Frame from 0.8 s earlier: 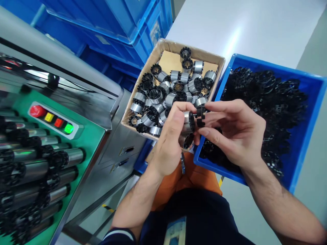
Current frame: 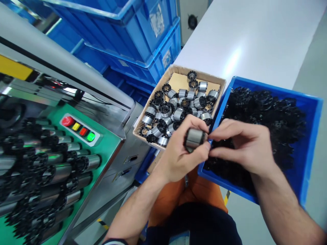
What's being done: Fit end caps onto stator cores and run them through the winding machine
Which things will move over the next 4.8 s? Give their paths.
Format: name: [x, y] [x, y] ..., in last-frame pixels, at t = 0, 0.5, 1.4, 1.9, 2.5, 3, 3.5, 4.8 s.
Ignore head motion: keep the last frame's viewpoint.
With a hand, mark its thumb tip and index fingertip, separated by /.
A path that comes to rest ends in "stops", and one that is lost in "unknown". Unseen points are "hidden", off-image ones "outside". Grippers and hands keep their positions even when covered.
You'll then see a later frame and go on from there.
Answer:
silver stator core: [194, 139] [194, 116] [193, 88] stops
black plastic end cap: [205, 139] [200, 115] [193, 86] stops
silver stator core: hidden hidden [172, 168] [188, 154] [191, 140] [192, 142] [182, 145] [186, 144]
black plastic end cap: hidden [269, 121] [258, 123] [234, 130] [197, 140] [198, 143] [215, 129] [194, 143]
left hand: [213, 141]/[206, 130] [208, 100]/[196, 93] [172, 142]/[191, 158] [187, 136]/[195, 144] [186, 126]/[202, 124] [189, 132]/[204, 133] [187, 132]/[188, 141] [202, 143]/[200, 128]
right hand: [208, 147]/[217, 134] [256, 127]/[263, 112] [254, 122]/[249, 118] [226, 129]/[231, 125] [197, 136]/[195, 135] [199, 140]/[197, 142] [208, 136]/[203, 117] [187, 157]/[190, 143]

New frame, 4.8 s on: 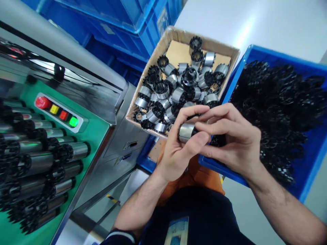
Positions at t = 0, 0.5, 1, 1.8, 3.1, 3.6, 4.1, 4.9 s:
silver stator core: [187, 132] [178, 26] [206, 57] [210, 58] hidden hidden hidden hidden
black plastic end cap: [197, 131] [177, 19] [205, 54] [209, 54] hidden hidden hidden hidden
pair of capped stator cores: hidden hidden hidden hidden [177, 52] hidden hidden [9, 216]
left hand: [208, 131]/[205, 111] [176, 150]/[163, 127] [169, 160]/[172, 160] [172, 149]/[175, 150] [171, 146]/[175, 149] [170, 149]/[172, 151] outside outside
right hand: [188, 147]/[192, 130] [180, 48]/[170, 11] [201, 59]/[199, 51] [214, 65]/[213, 58] [201, 53]/[192, 64] unknown

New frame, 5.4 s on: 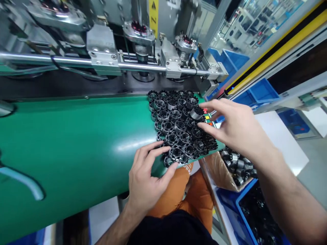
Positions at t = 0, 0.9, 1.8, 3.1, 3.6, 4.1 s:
capped stator core: [197, 113] [199, 104] [197, 101] hidden hidden hidden
capped stator core: hidden hidden hidden hidden [257, 163] [257, 149]
right hand: [201, 123]/[199, 111] [204, 109]/[191, 107] [202, 108]/[187, 106] [257, 160]/[253, 151] [254, 163]/[248, 150] [255, 153]/[252, 146]

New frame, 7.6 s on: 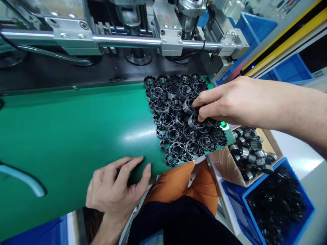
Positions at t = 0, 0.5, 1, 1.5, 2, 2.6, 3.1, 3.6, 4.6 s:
capped stator core: [191, 105] hidden hidden hidden [207, 103] [207, 103] [207, 103] hidden hidden
capped stator core: [196, 120] hidden hidden hidden [211, 116] [211, 116] [211, 116] hidden hidden
capped stator core: hidden hidden hidden [281, 172] [239, 195] [208, 139] [208, 138] hidden hidden
capped stator core: hidden hidden [269, 155] [270, 155] [287, 149] [225, 134] [222, 132] hidden hidden
right hand: [197, 102]/[201, 102] [277, 135]/[271, 129] [263, 155]/[265, 152] [265, 155]/[267, 153] [279, 156]/[286, 153] [223, 140]/[229, 143] [218, 140]/[219, 132] [273, 162]/[273, 151] [262, 161]/[265, 159]

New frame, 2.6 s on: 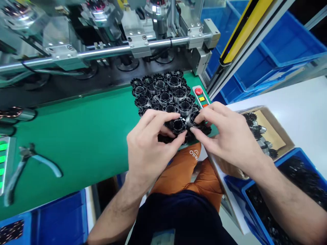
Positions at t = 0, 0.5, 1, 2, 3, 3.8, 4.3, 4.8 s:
right hand: [195, 127]/[198, 128] [194, 127]/[189, 119] [274, 151]/[275, 140] [265, 152]/[269, 149] [274, 153]/[276, 151] [272, 149]/[267, 146] unknown

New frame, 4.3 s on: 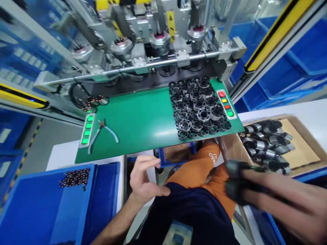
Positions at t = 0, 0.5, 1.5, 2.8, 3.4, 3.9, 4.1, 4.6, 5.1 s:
capped stator core: hidden hidden hidden hidden hidden hidden [302, 157] [293, 153] [291, 152]
left hand: [173, 186]/[161, 158] [169, 146]/[151, 122] [168, 103]/[152, 86] [226, 170]/[243, 158] [281, 137]/[278, 128] unknown

